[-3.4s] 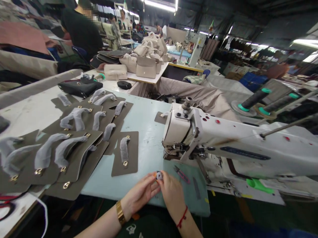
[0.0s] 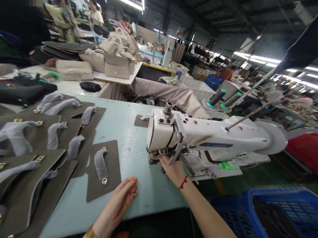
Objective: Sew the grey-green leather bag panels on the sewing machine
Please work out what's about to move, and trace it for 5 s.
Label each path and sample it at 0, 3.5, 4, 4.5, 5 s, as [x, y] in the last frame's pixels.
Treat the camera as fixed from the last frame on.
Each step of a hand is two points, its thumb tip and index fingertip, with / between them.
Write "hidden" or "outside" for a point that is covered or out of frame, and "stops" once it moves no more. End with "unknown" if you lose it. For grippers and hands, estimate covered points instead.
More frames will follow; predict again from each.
pink thread snips: [170, 174] [170, 174] [169, 174] [169, 169] [163, 173]
left hand: [137, 181]/[136, 180] [141, 161]/[140, 163] [138, 163]/[138, 167] [139, 163]/[138, 167] [136, 159]/[137, 161]
right hand: [163, 157]/[160, 156] [272, 156]/[272, 146] [176, 179]/[171, 176] [170, 172]/[168, 166] [164, 177]/[161, 170]

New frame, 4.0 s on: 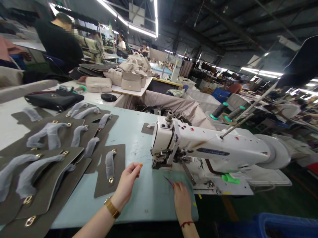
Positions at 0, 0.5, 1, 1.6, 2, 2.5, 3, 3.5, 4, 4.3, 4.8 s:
pink thread snips: [170, 182] [170, 175] [163, 177] [165, 184] [162, 192] [150, 197] [147, 188] [145, 203] [155, 185] [160, 173] [160, 170]
grey-green leather panel with wrapped handle: [111, 169] [111, 169] [111, 169] [111, 169] [111, 169] [111, 169] [119, 178] [125, 184] [139, 162] [147, 147] [146, 149]
left hand: [142, 164]/[141, 169] [143, 165]/[142, 169] [141, 161]/[141, 164] [153, 160]/[152, 162] [151, 156]/[151, 159] [108, 164]/[104, 161] [118, 179]/[117, 183] [126, 200]/[132, 197] [144, 171]/[145, 174] [151, 159]/[153, 158] [152, 158]/[152, 158]
right hand: [177, 188]/[173, 185] [171, 177]/[170, 172] [165, 181]/[163, 175] [168, 190]/[167, 185] [165, 197]/[164, 191] [152, 198]/[148, 197] [142, 185]/[137, 192] [136, 200]/[138, 213] [148, 180]/[145, 194] [153, 169]/[151, 176] [154, 166]/[154, 175]

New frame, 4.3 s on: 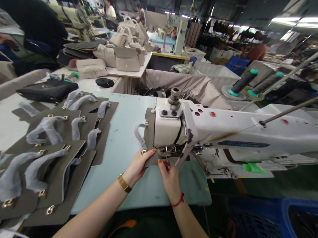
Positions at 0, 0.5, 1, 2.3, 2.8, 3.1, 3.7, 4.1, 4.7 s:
pink thread snips: [167, 165] [168, 162] [168, 164] [167, 164] [165, 171] [165, 173] [171, 175] [179, 171] [168, 168]
grey-green leather panel with wrapped handle: [150, 138] [150, 139] [149, 140] [149, 133] [148, 133] [147, 135] [138, 155] [138, 161] [133, 164]
left hand: [156, 150]/[158, 149] [157, 148]/[158, 148] [157, 154]/[158, 153] [157, 150]/[156, 151] [156, 149]/[155, 150] [156, 149]/[155, 149] [158, 156]/[159, 159] [154, 172]/[156, 170] [153, 167]/[156, 151]
right hand: [160, 160]/[158, 168] [161, 158]/[161, 167] [160, 158]/[159, 165] [160, 160]/[156, 163] [157, 167]/[152, 170] [157, 169]/[152, 171] [163, 173]/[160, 178] [173, 167]/[168, 168] [161, 163]/[159, 170]

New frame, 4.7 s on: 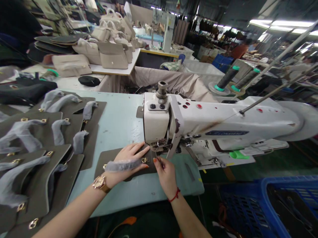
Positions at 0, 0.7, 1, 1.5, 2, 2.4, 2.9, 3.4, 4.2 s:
grey-green leather panel with wrapped handle: [126, 163] [122, 160] [123, 160] [123, 159] [121, 159] [121, 158] [120, 152] [122, 146] [128, 153]
left hand: [147, 164]/[149, 148] [148, 159]/[147, 149] [146, 158]/[148, 152] [147, 157]/[148, 152] [147, 158]/[149, 151] [147, 157]/[149, 150] [148, 147]/[149, 147] unknown
right hand: [155, 159]/[153, 166] [156, 155]/[157, 167] [154, 165]/[151, 168] [155, 161]/[151, 171] [154, 162]/[154, 174] [154, 161]/[156, 172] [154, 155]/[156, 165] [153, 150]/[153, 161] [154, 152]/[155, 164]

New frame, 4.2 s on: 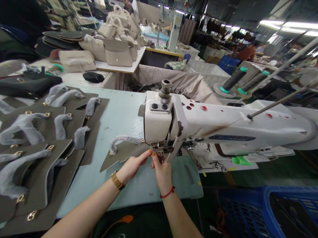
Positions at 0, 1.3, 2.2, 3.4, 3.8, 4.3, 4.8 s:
pink thread snips: [161, 159] [164, 168] [153, 159] [163, 175] [162, 180] [164, 181] [163, 171]
grey-green leather panel with wrapped handle: [127, 151] [127, 159] [130, 169] [148, 185] [146, 191] [147, 192] [146, 184]
left hand: [150, 152]/[146, 162] [151, 146]/[148, 157] [151, 146]/[156, 140] [145, 170]/[144, 154] [150, 168]/[152, 157] [148, 172]/[149, 159] unknown
right hand: [154, 153]/[154, 165] [156, 166]/[153, 172] [147, 154]/[146, 161] [154, 174]/[154, 180] [154, 175]/[151, 181] [155, 176]/[152, 181] [154, 167]/[154, 175]

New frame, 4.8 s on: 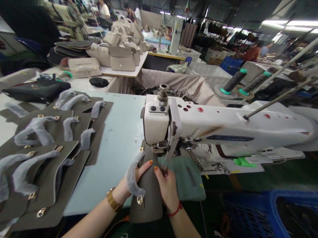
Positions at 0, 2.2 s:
grey-green leather panel with wrapped handle: [147, 184] [142, 155]

